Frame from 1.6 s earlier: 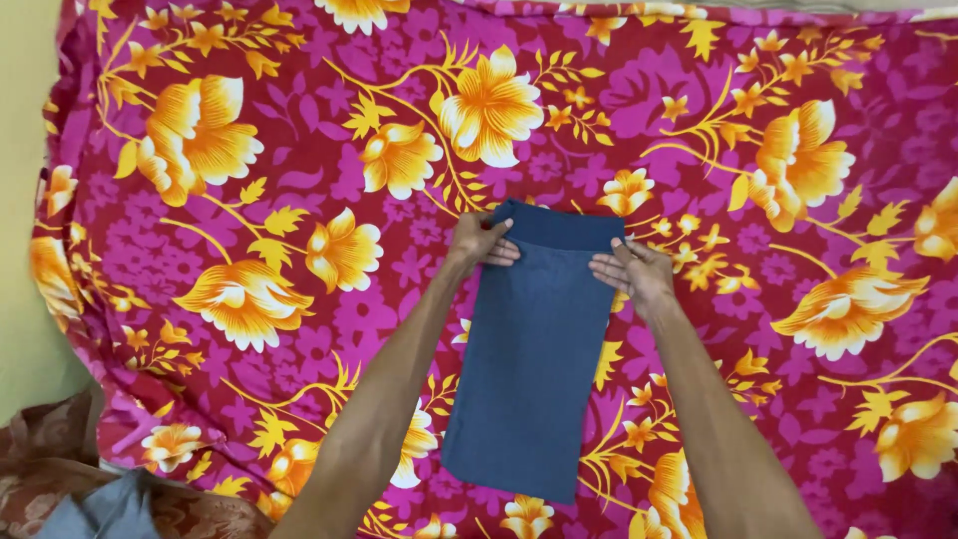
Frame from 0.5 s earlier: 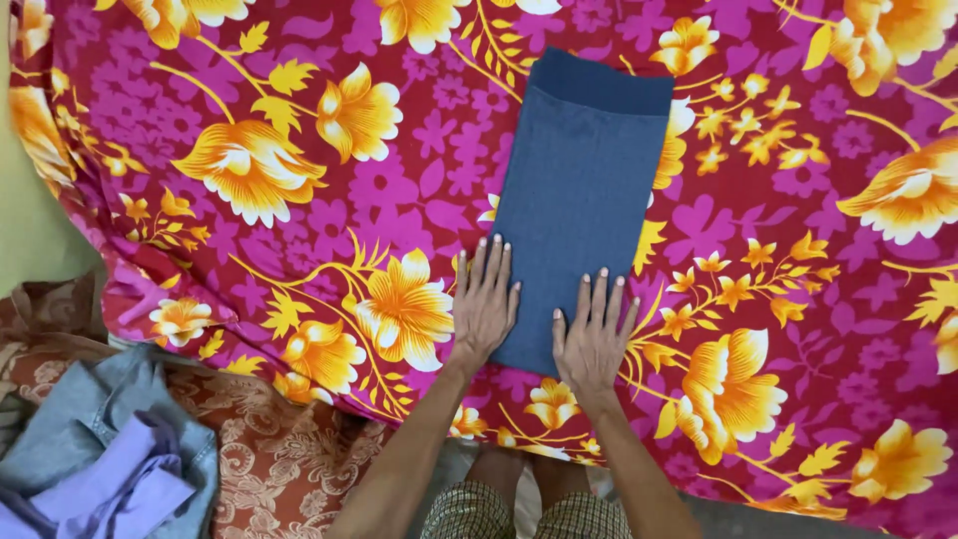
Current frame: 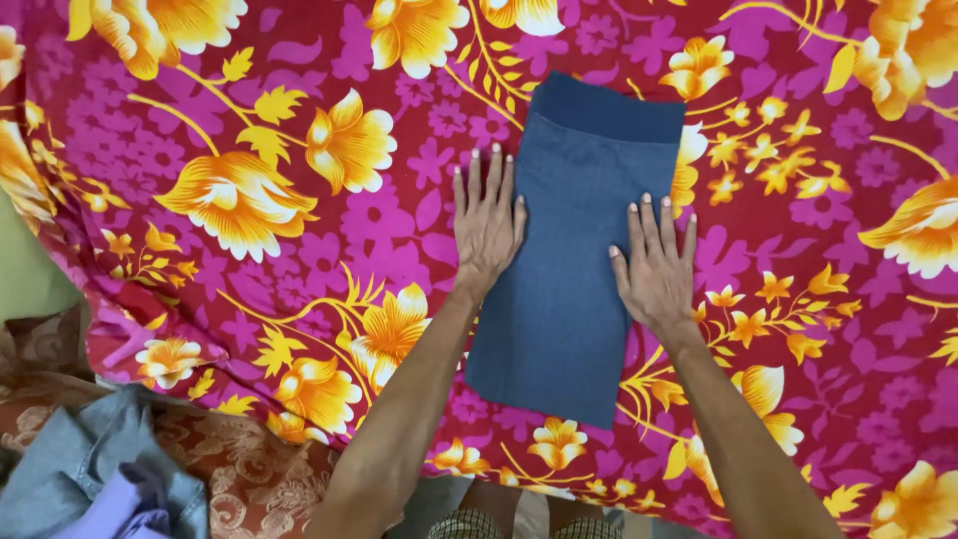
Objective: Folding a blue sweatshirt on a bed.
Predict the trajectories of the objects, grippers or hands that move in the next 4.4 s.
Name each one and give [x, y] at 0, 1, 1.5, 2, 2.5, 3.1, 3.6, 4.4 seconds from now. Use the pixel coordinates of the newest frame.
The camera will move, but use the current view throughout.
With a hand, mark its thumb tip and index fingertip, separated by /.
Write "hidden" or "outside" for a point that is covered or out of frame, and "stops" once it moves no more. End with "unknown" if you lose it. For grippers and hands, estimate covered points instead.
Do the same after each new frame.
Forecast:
blue sweatshirt: [576, 250] [586, 268] [572, 303] outside [601, 276] [573, 324] [578, 338] [612, 283]
left hand: [520, 199]/[506, 155] [569, 208]/[533, 157] [546, 190]/[525, 193] [561, 28]/[631, 13] [531, 345]/[515, 326] [516, 351]/[487, 330] [521, 337]/[502, 338] [519, 343]/[529, 337]
right hand: [611, 253]/[632, 209] [630, 218]/[693, 187] [672, 217]/[678, 222] outside [642, 377]/[663, 377] [616, 372]/[621, 372] [629, 374]/[639, 374] [671, 372]/[658, 365]

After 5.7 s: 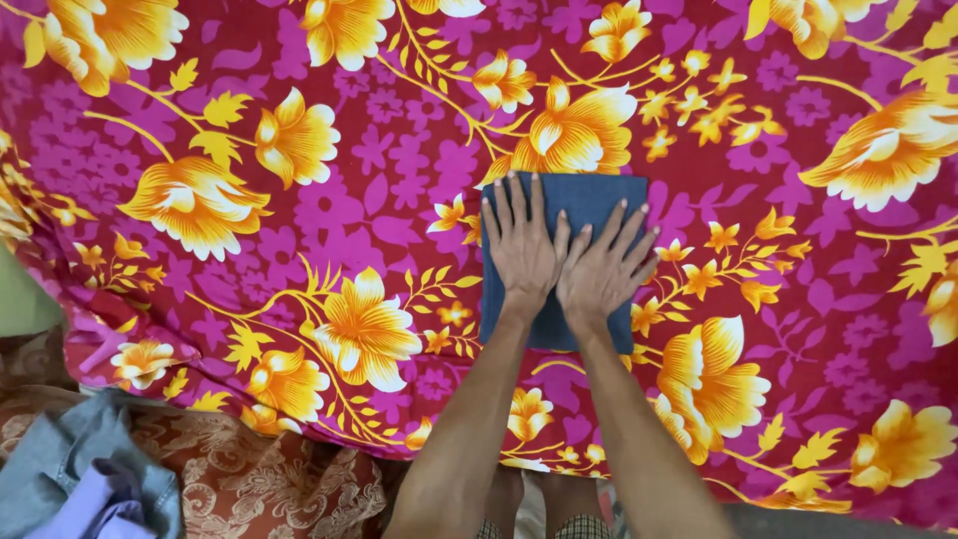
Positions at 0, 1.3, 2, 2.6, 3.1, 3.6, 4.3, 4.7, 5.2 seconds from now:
blue sweatshirt: [564, 258] [648, 325] outside outside outside outside hidden hidden hidden
magenta floral bedsheet: [569, 138] [569, 138] [569, 138] [569, 138] [569, 138] [569, 138] [569, 138] [569, 138] [488, 205]
left hand: [561, 213]/[530, 174] [597, 305]/[556, 298] outside outside outside outside [590, 307]/[585, 265] [387, 312]/[376, 286] [165, 383]/[130, 411]
right hand: [587, 228]/[627, 203] [718, 319]/[701, 306] outside outside outside outside [609, 313]/[613, 285] [439, 313]/[433, 291] [409, 325]/[407, 313]

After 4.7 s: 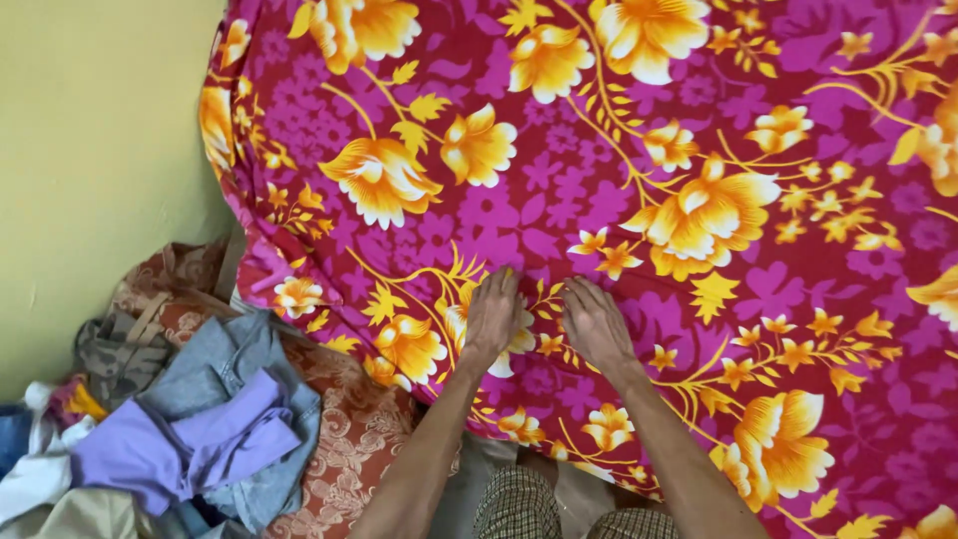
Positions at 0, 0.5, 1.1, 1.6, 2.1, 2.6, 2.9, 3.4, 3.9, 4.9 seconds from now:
magenta floral bedsheet: [704, 219] [664, 233] [603, 262] [659, 244] [655, 256] [655, 259] [667, 248] [670, 211] [644, 173] [668, 231]
left hand: [518, 296]/[514, 271] [301, 301]/[268, 316] [248, 311]/[224, 301] [431, 290]/[404, 269] [453, 199]/[439, 159] [543, 229]/[557, 190] [526, 110]/[516, 69] [553, 17]/outside [554, 49]/[548, 12] [514, 149]/[511, 112]
right hand: [567, 310]/[566, 290] [531, 313]/[531, 301] [491, 307]/[504, 297] [491, 306]/[492, 289] [640, 189]/[649, 145] [624, 219]/[612, 180] [616, 117]/[624, 78] outside [564, 147]/[554, 113] [828, 69]/[872, 35]

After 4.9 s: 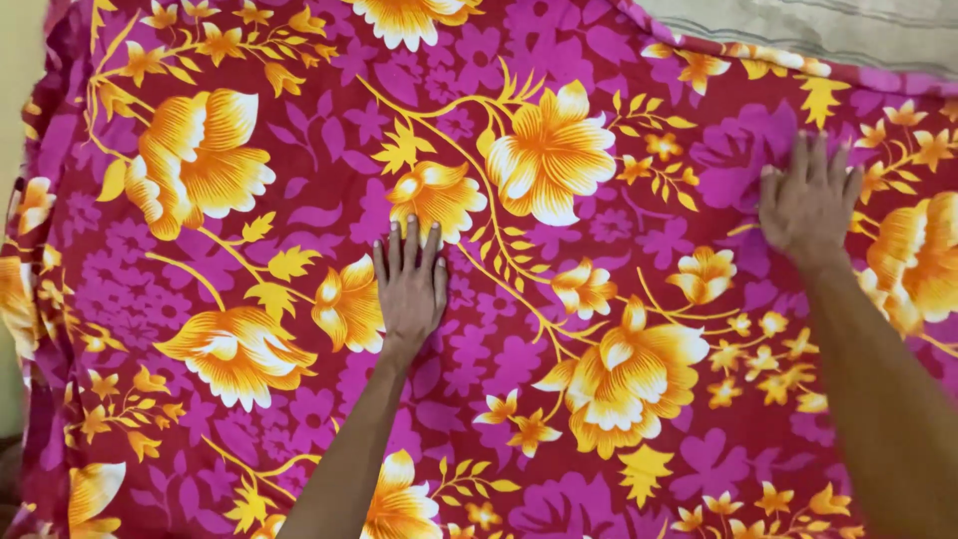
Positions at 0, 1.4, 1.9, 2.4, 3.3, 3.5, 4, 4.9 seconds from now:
magenta floral bedsheet: [626, 377] outside outside outside outside stops
left hand: [441, 262]/[433, 222] outside outside/[557, 497] [518, 531]/[481, 489] outside outside outside outside
right hand: [766, 168]/[804, 131] [737, 444]/[766, 394] outside outside outside outside outside outside

